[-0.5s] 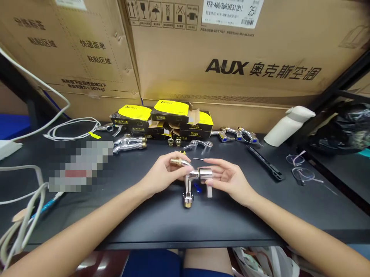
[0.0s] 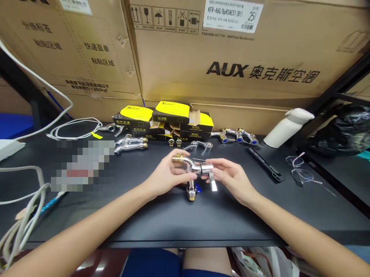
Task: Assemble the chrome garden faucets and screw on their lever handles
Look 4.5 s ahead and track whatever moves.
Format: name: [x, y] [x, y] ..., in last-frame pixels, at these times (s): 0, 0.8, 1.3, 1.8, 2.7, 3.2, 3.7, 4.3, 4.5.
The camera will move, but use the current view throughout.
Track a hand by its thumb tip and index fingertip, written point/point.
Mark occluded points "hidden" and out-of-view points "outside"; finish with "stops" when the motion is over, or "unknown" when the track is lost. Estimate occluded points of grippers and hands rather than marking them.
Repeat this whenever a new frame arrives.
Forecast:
chrome lever handle with cartridge: [208, 169] [209, 170] [209, 174] [211, 171] [211, 171] [213, 173] [211, 174] [212, 177] [212, 178]
left hand: [196, 177]/[189, 157] [198, 182]/[184, 169] [198, 178]/[194, 165] [198, 174]/[193, 167] [199, 182]/[193, 172] [199, 181]/[198, 168] [199, 177]/[196, 169] stops
right hand: [212, 172]/[206, 163] [215, 171]/[213, 165] [213, 181]/[216, 183] [216, 172]/[213, 169] [226, 168]/[215, 171] [217, 171]/[216, 180] [216, 184]/[211, 169] [212, 185]/[210, 173] [213, 182]/[210, 168]

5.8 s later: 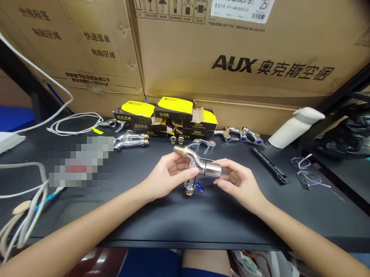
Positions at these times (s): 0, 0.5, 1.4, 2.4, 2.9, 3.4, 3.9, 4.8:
chrome faucet body with brass nozzle: [194, 165] [197, 166] [191, 165] [201, 180] [202, 169] [242, 126] [233, 132] [233, 132]
chrome lever handle with cartridge: [213, 170] [213, 171] [209, 169] [218, 186] [212, 181] [244, 129] [239, 130] hidden
chrome faucet body: [132, 143] [132, 143] [132, 143] [132, 143] [132, 143] [132, 143] [132, 143] [142, 157]
left hand: [199, 172]/[200, 162] [199, 174]/[199, 163] [198, 168]/[197, 163] [202, 193]/[202, 182] [204, 175]/[204, 167] [195, 162]/[196, 160] [201, 176]/[199, 174] [152, 160]/[151, 158]
right hand: [216, 183]/[214, 169] [218, 174]/[212, 162] [210, 200]/[210, 163] [232, 172]/[209, 180] [220, 168]/[212, 174] [250, 125]/[250, 129] [246, 129]/[243, 134] [241, 133]/[238, 134]

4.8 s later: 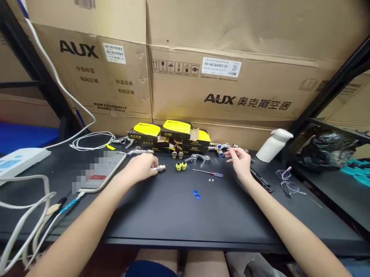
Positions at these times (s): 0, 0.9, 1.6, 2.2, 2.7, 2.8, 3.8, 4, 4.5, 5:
chrome faucet body: [149, 169] [157, 180] [157, 179] [186, 158] [192, 175] [192, 176] [195, 181] [196, 182] [197, 182] [175, 176]
brass hose nozzle: [174, 155] [175, 149] [189, 158] [203, 167] [208, 168] [208, 169] [211, 175] [210, 174] [215, 182] [184, 189]
left hand: [158, 171]/[157, 170] [177, 152]/[177, 152] [158, 179]/[163, 178] [187, 162]/[185, 157] [196, 182]/[195, 164] [197, 184]/[198, 166] [199, 191]/[201, 171] [199, 191]/[202, 171] [199, 196]/[205, 176] [173, 183]/[180, 178]
right hand: [230, 149]/[227, 150] [222, 153]/[220, 153] [204, 169]/[202, 166] [205, 170]/[200, 164] [203, 173]/[203, 163] [203, 175]/[203, 165] [208, 168]/[209, 183] [206, 170]/[209, 181] [207, 178]/[213, 189] [222, 153]/[217, 158]

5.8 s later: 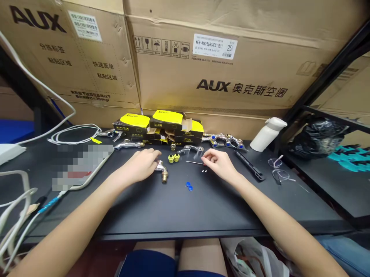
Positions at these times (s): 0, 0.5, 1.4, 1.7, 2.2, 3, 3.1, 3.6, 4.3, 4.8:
chrome faucet body: [158, 166] [145, 164] stops
yellow valve cartridge: [171, 159] [170, 157] [183, 167] [185, 167] [180, 169] [178, 170] [177, 170] [180, 173] hidden hidden
chrome lever handle: [198, 149] [198, 149] [186, 159] [188, 158] [184, 163] [183, 167] stops
small silver screw: [202, 171] [202, 171] hidden hidden hidden [192, 165] [190, 164] [190, 169] stops
left hand: [156, 160]/[162, 156] [174, 159]/[174, 154] [188, 172]/[189, 162] [189, 172]/[189, 161] [189, 175]/[189, 168] [186, 175]/[189, 170] [187, 175]/[190, 171] [190, 177]/[192, 173] stops
right hand: [202, 159]/[204, 161] [201, 159]/[200, 160] [195, 165]/[194, 163] [195, 164]/[194, 161] [197, 163]/[191, 161] [196, 167]/[191, 167] [196, 168]/[189, 165] [194, 171]/[190, 169] stops

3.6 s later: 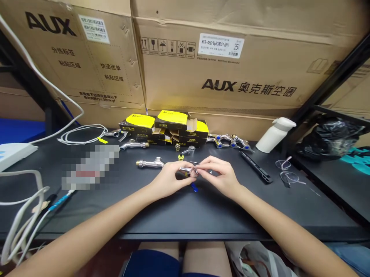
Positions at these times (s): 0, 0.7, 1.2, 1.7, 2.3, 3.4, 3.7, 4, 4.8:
small screwdriver: hidden hidden hidden hidden [209, 165] [222, 163] [221, 163] [221, 159] [218, 159]
left hand: [195, 178]/[197, 174] [196, 176]/[197, 170] [197, 178]/[197, 173] [196, 176]/[197, 169] [195, 174]/[194, 167] [195, 179]/[196, 170] [195, 179]/[197, 171] [196, 179]/[198, 172] [195, 177]/[195, 173]
right hand: [200, 172]/[196, 169] [200, 173]/[194, 170] [199, 174]/[193, 170] [199, 174]/[192, 166] [211, 166]/[211, 164] [235, 158]/[228, 160] [232, 159]/[225, 161] [226, 155]/[226, 144] [232, 151]/[232, 154]

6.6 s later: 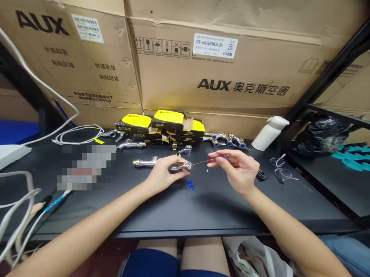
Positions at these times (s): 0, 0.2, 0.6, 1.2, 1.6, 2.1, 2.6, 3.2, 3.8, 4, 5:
chrome faucet body: [147, 163] [147, 163] [147, 163] [147, 163] [147, 163] [147, 163] [147, 163] [147, 163] [147, 163] [147, 163] [167, 153]
yellow valve cartridge: [177, 166] [176, 164] [174, 161] [174, 158] hidden hidden hidden hidden hidden hidden [200, 150]
chrome lever handle: [185, 166] [184, 165] [181, 163] [180, 162] [179, 161] [182, 163] [182, 163] [181, 162] [184, 169] [182, 167] [209, 144]
small screwdriver: [209, 160] [210, 161] [209, 156] [209, 153] [210, 152] [208, 161] [196, 159] stops
blue plastic cap: [189, 183] [189, 183] [189, 183] [189, 183] [189, 183] [189, 183] [190, 184] [194, 172] [188, 169] hidden hidden
left hand: [189, 172]/[189, 166] [188, 171]/[187, 165] [177, 162]/[179, 162] [176, 159]/[177, 157] [187, 167]/[185, 159] [189, 172]/[188, 164] [187, 170]/[188, 162] [185, 168]/[186, 161] [190, 176]/[192, 168] [191, 176]/[188, 169] [171, 155]/[177, 149]
right hand: [217, 160]/[218, 155] [216, 162]/[222, 160] [220, 151]/[226, 157] [221, 144]/[222, 152] [213, 147]/[216, 148] [210, 162]/[209, 162] [191, 187]/[189, 184] [195, 174]/[195, 174] [192, 172]/[189, 171] [189, 178]/[186, 169] [213, 147]/[211, 143]

